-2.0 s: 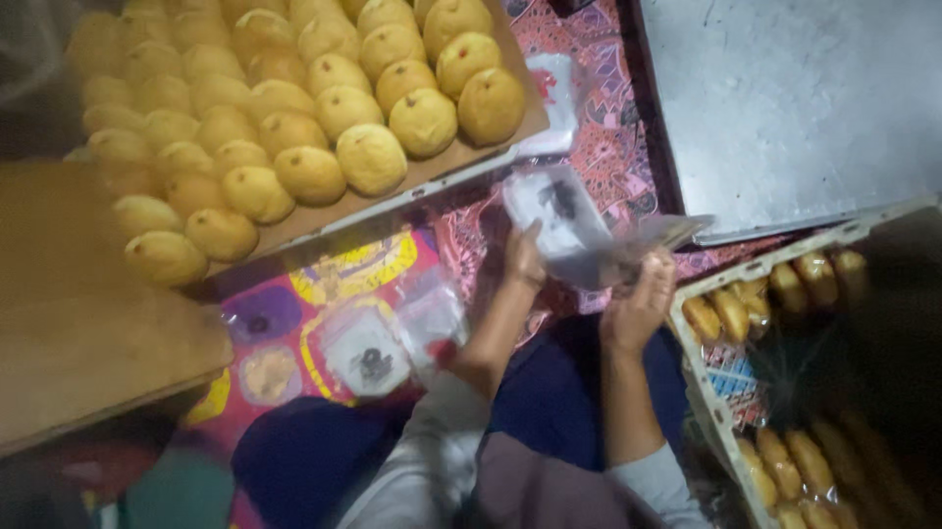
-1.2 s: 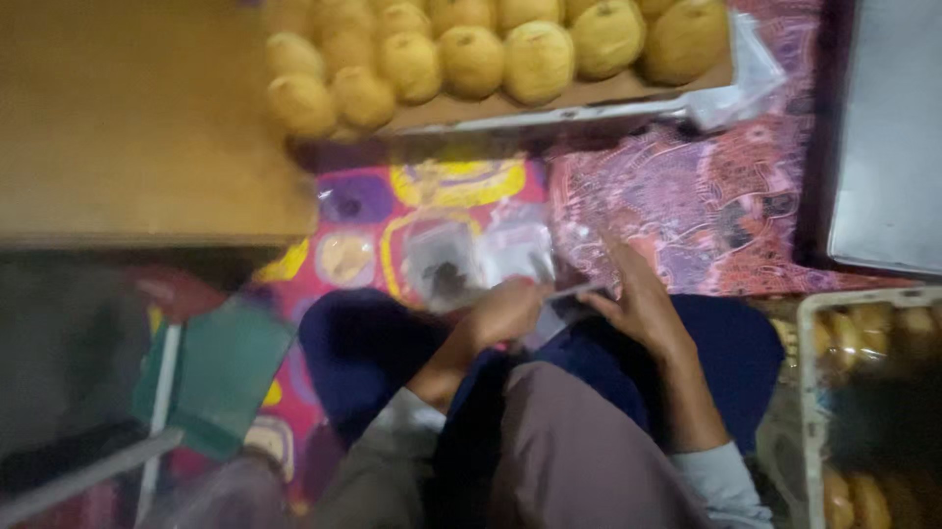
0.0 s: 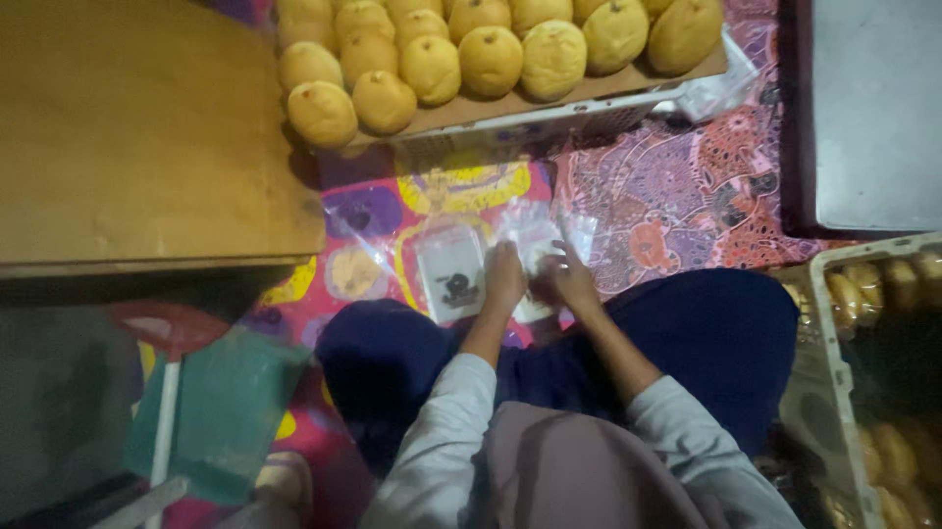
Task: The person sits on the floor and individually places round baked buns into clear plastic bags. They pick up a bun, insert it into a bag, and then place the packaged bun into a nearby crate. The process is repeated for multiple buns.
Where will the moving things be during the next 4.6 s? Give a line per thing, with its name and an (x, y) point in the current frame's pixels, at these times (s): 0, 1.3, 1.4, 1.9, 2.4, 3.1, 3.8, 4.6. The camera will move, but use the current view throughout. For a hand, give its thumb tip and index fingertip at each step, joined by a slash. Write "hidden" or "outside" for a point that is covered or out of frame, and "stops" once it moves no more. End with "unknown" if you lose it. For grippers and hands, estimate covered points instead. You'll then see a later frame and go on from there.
cardboard-lined tray of buns: (497, 66) (514, 26) stops
stack of black-printed plastic bags: (450, 275) (450, 275) (450, 275) (458, 215) (448, 221) (432, 210) stops
stack of red-printed plastic bags: (533, 257) (538, 260) (538, 260) (524, 224) (513, 229) (521, 217) (513, 217) (513, 217)
round baked bun: (552, 59) (552, 59) (552, 59) (552, 59) (552, 59) (552, 59) (552, 59) (575, 153)
clear bag with red logo: hidden hidden hidden hidden hidden (525, 211) (540, 135) (466, 131)
left hand: (517, 262)/(515, 250) (322, 163)/(326, 153) (376, 181)/(349, 170) (469, 241)/(438, 216) (447, 246)/(445, 211) (522, 222)/(519, 223) (513, 148)/(500, 129) (442, 117)/(456, 93)
right hand: (549, 260)/(552, 244) (741, 90)/(730, 94) (688, 128)/(697, 118) (546, 259)/(541, 227) (531, 258)/(528, 221) (558, 216)/(575, 191) (534, 165)/(535, 126) (564, 146)/(575, 108)

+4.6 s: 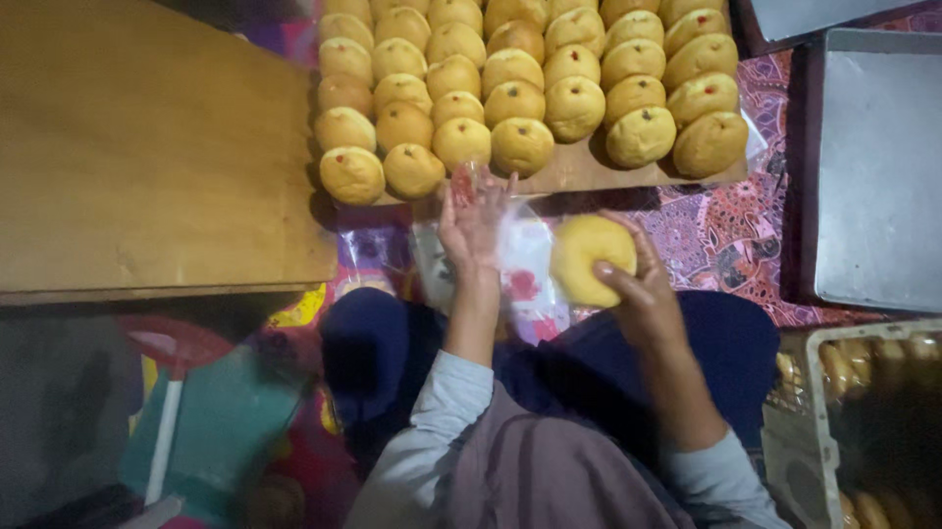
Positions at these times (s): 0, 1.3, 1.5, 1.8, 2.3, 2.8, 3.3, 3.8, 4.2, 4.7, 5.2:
round baked bun: (593, 260) (442, 221) (433, 224) (431, 229) (372, 390) (364, 442) (392, 404) (366, 381) (548, 274) (635, 272) (635, 272)
clear bag with red logo: (475, 206) (423, 211) (422, 220) (422, 226) (369, 392) (362, 444) (391, 408) (369, 379) (545, 276) (635, 272) (635, 272)
clear bag with red logo: hidden hidden hidden hidden hidden hidden hidden hidden hidden (512, 244) (538, 249)
left hand: (451, 190)/(466, 169) (443, 250)/(442, 211) (431, 235)/(457, 206) (472, 278)/(445, 271) (358, 385)/(366, 373) (357, 401)/(350, 396) (330, 398)/(347, 379) (333, 403)/(343, 414) (500, 275)/(492, 264) (514, 265)/(505, 251) (517, 276)/(510, 259)
right hand: (582, 252)/(592, 204) (449, 265)/(464, 220) (452, 255)/(459, 202) (454, 265)/(460, 210) (399, 378)/(406, 359) (366, 401)/(340, 380) (413, 386)/(403, 368) (403, 360)/(415, 366) (558, 250)/(556, 253) (528, 249)/(531, 237) (524, 267)/(519, 231)

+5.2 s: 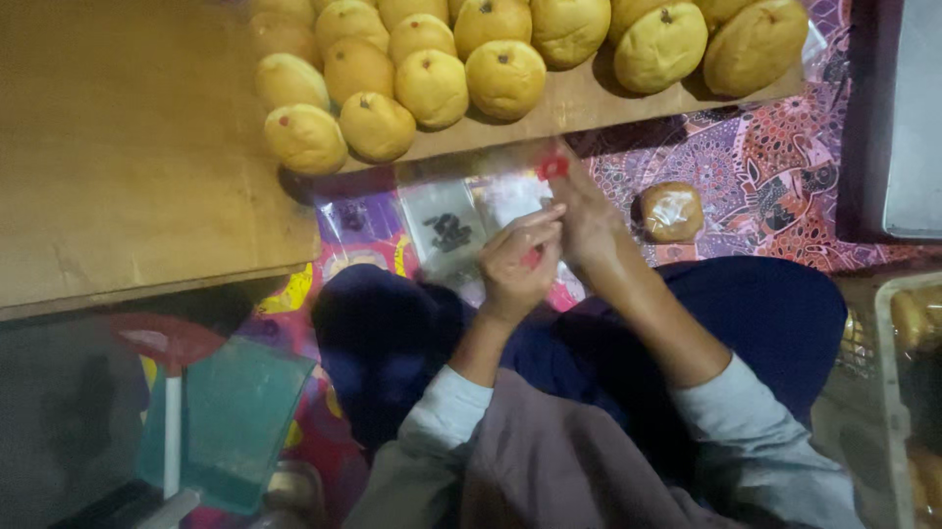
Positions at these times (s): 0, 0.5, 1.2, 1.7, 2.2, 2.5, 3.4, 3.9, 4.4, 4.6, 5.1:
round baked bun: (570, 26) (570, 25) (496, 205) (427, 211) (356, 429) (354, 426) (348, 414) (341, 401) (506, 298) (642, 236) (728, 234)
clear bag with red logo: (556, 198) (440, 182) (442, 205) (389, 263) (315, 469) (316, 461) (320, 439) (331, 414) (505, 302) (642, 237) (728, 234)
left hand: (533, 231)/(524, 212) (412, 154)/(430, 142) (419, 193)/(455, 136) (509, 286)/(488, 264) (338, 378)/(351, 366) (362, 395)/(362, 383) (378, 411)/(375, 394) (338, 396)/(347, 390) (489, 310)/(479, 302) (522, 235)/(513, 212) (535, 204)/(516, 182)
right hand: (539, 220)/(533, 178) (582, 31)/outside (496, 248)/(527, 166) (453, 249)/(469, 185) (378, 393)/(382, 381) (366, 386)/(330, 363) (421, 398)/(410, 344) (408, 348)/(406, 350) (522, 268)/(522, 258) (656, 219)/(664, 211) (549, 193)/(552, 181)

